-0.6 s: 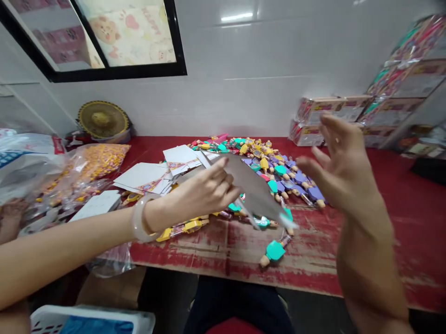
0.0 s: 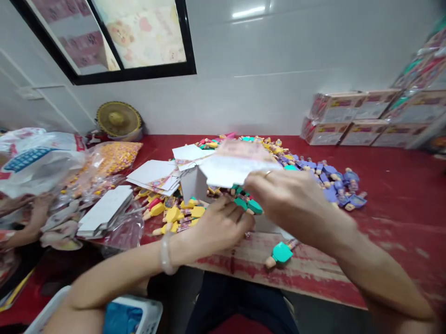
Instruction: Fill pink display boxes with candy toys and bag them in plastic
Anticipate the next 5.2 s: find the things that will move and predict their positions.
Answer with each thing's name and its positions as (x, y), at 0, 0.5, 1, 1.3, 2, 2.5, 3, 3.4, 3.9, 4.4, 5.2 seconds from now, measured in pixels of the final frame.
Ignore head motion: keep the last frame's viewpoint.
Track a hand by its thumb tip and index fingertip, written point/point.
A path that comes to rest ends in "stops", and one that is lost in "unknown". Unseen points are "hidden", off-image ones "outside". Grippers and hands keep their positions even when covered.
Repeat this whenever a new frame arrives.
pink display box: (237, 186) (231, 202) (237, 193) (239, 193) (212, 201) (233, 206) (216, 194) stops
brown cardboard insert: (106, 207) (106, 207) (106, 207) (106, 207) (106, 207) (106, 207) (103, 206) (164, 247) (228, 250) (231, 235) (222, 228)
left hand: (242, 221)/(243, 220) (246, 211)/(246, 197) (214, 198)/(206, 177) (218, 200)/(214, 179) (235, 263)/(226, 224) unknown
right hand: (268, 177)/(263, 186) (255, 210)/(257, 189) (272, 191)/(264, 184) (260, 198)/(266, 182) (251, 231)/(248, 228) (246, 222)/(250, 214) (248, 231)/(258, 220) (185, 247)/(193, 228) (237, 234)/(227, 234) (258, 228)/(264, 215) (241, 214)/(243, 214)

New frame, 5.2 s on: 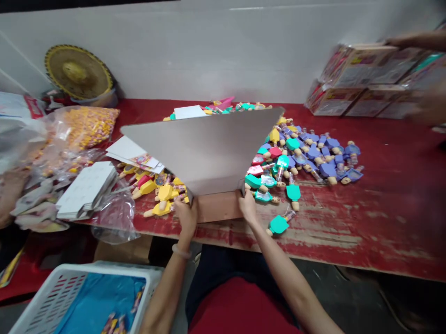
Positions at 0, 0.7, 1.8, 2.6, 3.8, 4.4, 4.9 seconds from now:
pink display box: (215, 172) (222, 171) (223, 176) (224, 176) (204, 175) (194, 188) (197, 185)
brown cardboard insert: (219, 207) (224, 211) (226, 216) (239, 211) (225, 211) (218, 220) (215, 225)
green candy toy: (279, 225) (244, 213) (206, 202) hidden hidden (191, 217) (190, 217)
green candy toy: (263, 197) (263, 197) (282, 212) (210, 211) hidden (194, 226) (195, 226)
green candy toy: (268, 182) (268, 182) (268, 182) (268, 182) (203, 220) (200, 236) (202, 235)
yellow candy toy: hidden hidden hidden hidden hidden (256, 195) (211, 218)
left hand: (195, 200)/(187, 199) (231, 211)/(230, 204) (204, 194)/(204, 192) (204, 198)/(205, 201) (195, 210)/(188, 208) (186, 213)/(180, 217) (193, 221)/(171, 216)
right hand: (238, 191)/(240, 191) (251, 219)/(244, 206) (296, 217)/(293, 220) (223, 213)/(216, 205) (210, 240)/(204, 238) (265, 204)/(267, 200) (217, 219)/(221, 219)

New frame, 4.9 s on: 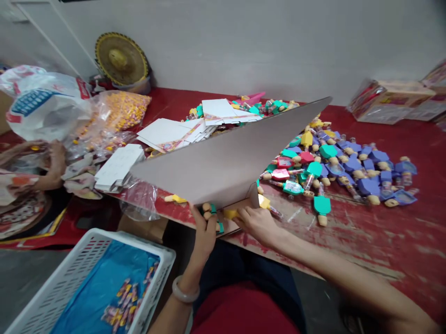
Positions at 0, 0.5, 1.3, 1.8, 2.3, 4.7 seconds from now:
pink display box: (222, 178) (204, 164) (198, 170) (158, 190) (185, 175) (197, 162)
brown cardboard insert: (233, 221) (227, 217) (231, 203) (212, 220) (223, 208) (233, 200)
green candy toy: (210, 208) (205, 206) (195, 207) (176, 223) (190, 206) (197, 192)
green candy toy: (213, 217) (209, 215) (200, 216) (180, 232) (194, 214) (201, 200)
green candy toy: (219, 227) (215, 223) (204, 224) (189, 241) (201, 221) (207, 207)
yellow candy toy: (231, 213) (217, 201) (209, 203) (191, 214) (203, 199) (209, 188)
yellow candy toy: (264, 201) (264, 201) (220, 216) (195, 223) (207, 208) (213, 196)
yellow candy toy: hidden hidden hidden (224, 185) (269, 173) (217, 207)
red candy toy: (280, 173) (280, 173) (280, 173) (280, 173) (280, 173) (222, 186)
left hand: (213, 213)/(191, 203) (206, 212)/(191, 200) (197, 211)/(183, 203) (176, 224)/(164, 221) (191, 208)/(178, 205) (197, 195)/(190, 192)
right hand: (237, 216)/(241, 217) (224, 199)/(221, 195) (225, 219)/(215, 215) (230, 192)/(230, 184) (261, 175)/(266, 172) (269, 183)/(264, 173)

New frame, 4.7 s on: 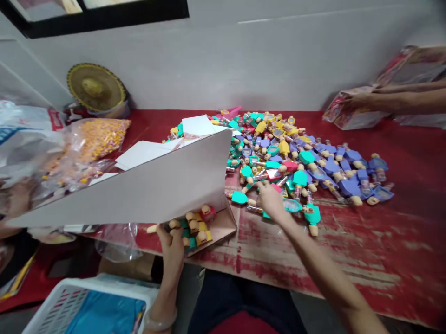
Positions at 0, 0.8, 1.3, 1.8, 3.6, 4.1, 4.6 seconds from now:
pink display box: (178, 190) (194, 187) (189, 183) (184, 180) (192, 182) (194, 181) (202, 184)
brown cardboard insert: (220, 225) hidden hidden (232, 224) hidden (239, 230) (242, 233)
green candy toy: (180, 224) (193, 219) (192, 219) (191, 218) hidden hidden hidden
green candy toy: (185, 233) (197, 227) (196, 227) (195, 227) hidden hidden hidden
green candy toy: (190, 243) (202, 237) (201, 236) (200, 236) hidden hidden hidden
yellow candy toy: (193, 217) (205, 212) (204, 212) (202, 211) hidden hidden hidden
yellow candy toy: (198, 225) (209, 221) (207, 221) (205, 221) hidden hidden hidden
yellow candy toy: (204, 237) (215, 232) (214, 231) (212, 231) hidden hidden hidden
red candy toy: (207, 212) (218, 210) (222, 210) (226, 210) hidden hidden hidden
red candy toy: (275, 188) (228, 223) (225, 220) (222, 217) (222, 215) (228, 218) hidden
purple candy toy: hidden hidden (345, 185) (330, 211) (226, 227) (229, 231) hidden
left hand: (180, 228)/(172, 226) (190, 223)/(182, 217) unknown
right hand: (256, 199)/(249, 189) (237, 231)/(231, 228) (328, 178)/(326, 177) (328, 217)/(338, 219) (241, 221)/(235, 224) (235, 218)/(227, 214) (275, 182)/(270, 174)

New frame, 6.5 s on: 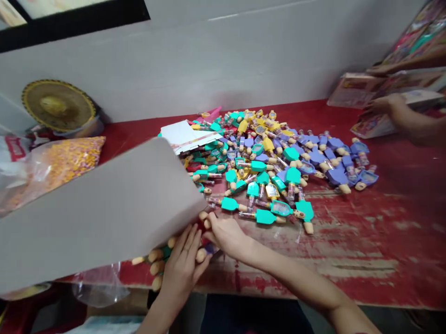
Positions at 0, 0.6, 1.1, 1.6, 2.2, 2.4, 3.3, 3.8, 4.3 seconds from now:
pink display box: (132, 223) (141, 211) (169, 212) outside outside (203, 276) (196, 266) (258, 276) (276, 296)
green candy toy: hidden hidden (178, 240) outside hidden hidden hidden hidden hidden
green candy toy: hidden hidden (183, 249) outside hidden hidden hidden hidden hidden
green candy toy: hidden hidden (186, 261) outside hidden hidden hidden hidden hidden
yellow candy toy: hidden hidden (190, 230) (130, 329) hidden hidden hidden hidden hidden
yellow candy toy: hidden hidden (194, 240) outside hidden hidden hidden hidden hidden
yellow candy toy: hidden hidden (199, 252) outside hidden hidden hidden hidden hidden
red candy toy: hidden hidden (206, 222) (155, 317) hidden hidden hidden hidden hidden
red candy toy: hidden hidden (210, 231) (159, 333) hidden hidden hidden hidden hidden
purple candy toy: (208, 251) (204, 249) (216, 242) outside hidden hidden hidden hidden hidden
red candy toy: (205, 221) (207, 223) (222, 222) (197, 288) hidden hidden hidden hidden hidden
red candy toy: hidden (237, 177) (229, 255) (227, 263) hidden hidden hidden hidden hidden
clear plastic bag: (100, 286) (100, 286) (100, 286) (100, 286) (100, 286) (100, 286) (100, 286) (100, 286) (157, 261)
left hand: (206, 253)/(203, 230) (189, 253)/(192, 235) (170, 240)/(163, 232) outside/(62, 239) outside/(124, 307) (189, 302)/(188, 302) (189, 267)/(188, 264) (152, 304)/(156, 291) (130, 292)/(146, 274)
right hand: (208, 230)/(211, 220) (245, 180)/(245, 176) (255, 251)/(242, 261) (243, 262)/(234, 271) (248, 244)/(239, 244) (253, 258)/(248, 254) (237, 224)/(234, 215) (230, 221)/(226, 203) (162, 302)/(155, 259)

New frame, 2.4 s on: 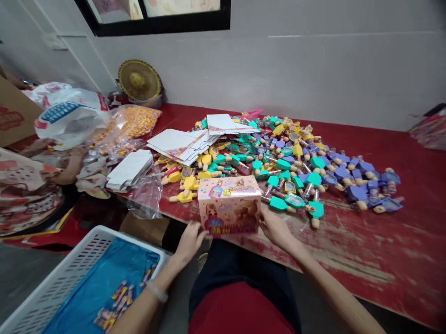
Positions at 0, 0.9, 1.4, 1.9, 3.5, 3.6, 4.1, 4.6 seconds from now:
pink display box: (230, 204) (228, 196) (266, 222) (281, 219) (276, 209) (275, 211) (272, 216) (280, 253)
clear plastic bag: (144, 196) (144, 196) (144, 196) (191, 197) (264, 229) (262, 229) (278, 231) (281, 244)
left hand: (206, 231)/(204, 233) (207, 215)/(207, 213) (183, 220)/(186, 216) (189, 191)/(192, 193) unknown
right hand: (261, 220)/(256, 218) (258, 188)/(257, 183) (249, 191)/(249, 179) (201, 209)/(200, 186) (313, 206)/(316, 218) (310, 206)/(313, 217) (313, 207)/(314, 220) (350, 199)/(344, 208)

